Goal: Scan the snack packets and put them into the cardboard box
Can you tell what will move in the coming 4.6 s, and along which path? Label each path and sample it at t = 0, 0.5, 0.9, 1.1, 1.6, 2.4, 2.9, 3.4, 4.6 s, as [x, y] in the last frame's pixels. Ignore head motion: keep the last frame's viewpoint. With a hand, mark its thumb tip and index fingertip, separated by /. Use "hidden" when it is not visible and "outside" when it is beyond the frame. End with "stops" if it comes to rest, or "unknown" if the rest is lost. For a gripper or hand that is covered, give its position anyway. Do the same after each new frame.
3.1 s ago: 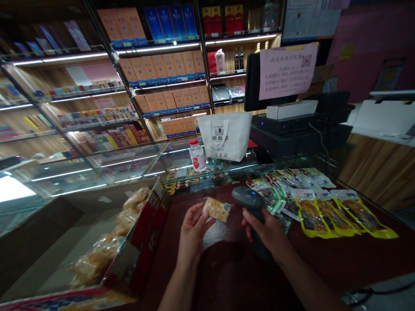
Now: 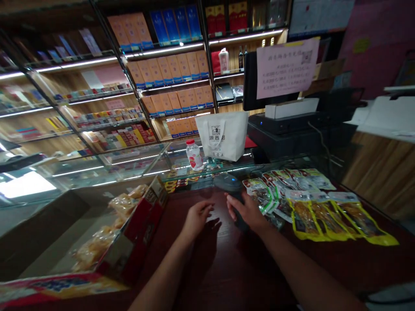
dark gray barcode scanner: [233, 189] [254, 176] [253, 178] [250, 179] [242, 185] [228, 195] [222, 202] [224, 201] [228, 197]
small golden snack packet: hidden [243, 199] [233, 202] [228, 204] [217, 205] [198, 193] [197, 192] [196, 193] [108, 223]
left hand: [213, 204]/[215, 204] [251, 209]/[249, 200] unknown
right hand: [227, 195]/[227, 199] [251, 179]/[245, 180] [249, 179]/[244, 181] [246, 181]/[242, 183] [235, 186]/[236, 194] [223, 202]/[227, 207] [219, 210]/[224, 214] [220, 209]/[225, 215] [223, 202]/[228, 211]

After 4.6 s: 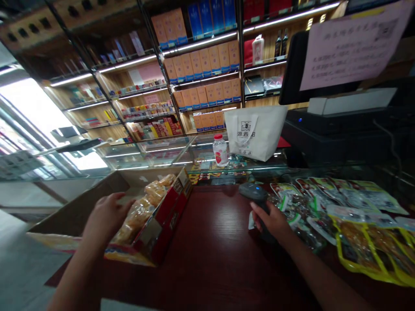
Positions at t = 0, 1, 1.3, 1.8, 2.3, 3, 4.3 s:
dark gray barcode scanner: [257, 198] [283, 185] [266, 190] [263, 193] [261, 194] [262, 194] [250, 201]
green-edged dark snack packet: hidden [250, 208] [245, 209] [244, 207] [241, 213] [240, 213] [221, 190]
right hand: [251, 202]/[255, 212] [276, 184]/[271, 189] [254, 200]/[260, 198] [253, 205]/[260, 203] [252, 206]/[256, 201] [251, 205]/[255, 200] [244, 209]/[248, 215]

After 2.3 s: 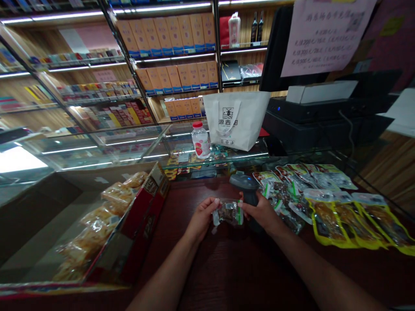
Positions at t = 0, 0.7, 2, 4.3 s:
dark gray barcode scanner: [247, 187] [249, 188] [237, 197] [253, 184]
green-edged dark snack packet: [228, 213] [228, 212] [204, 189] [177, 191]
left hand: [221, 200]/[219, 207] [222, 206]/[222, 206] [198, 190]/[198, 191] [245, 187]/[244, 179]
right hand: [238, 202]/[241, 195] [239, 202]/[241, 195] [231, 207]/[235, 212] [250, 193]/[246, 197]

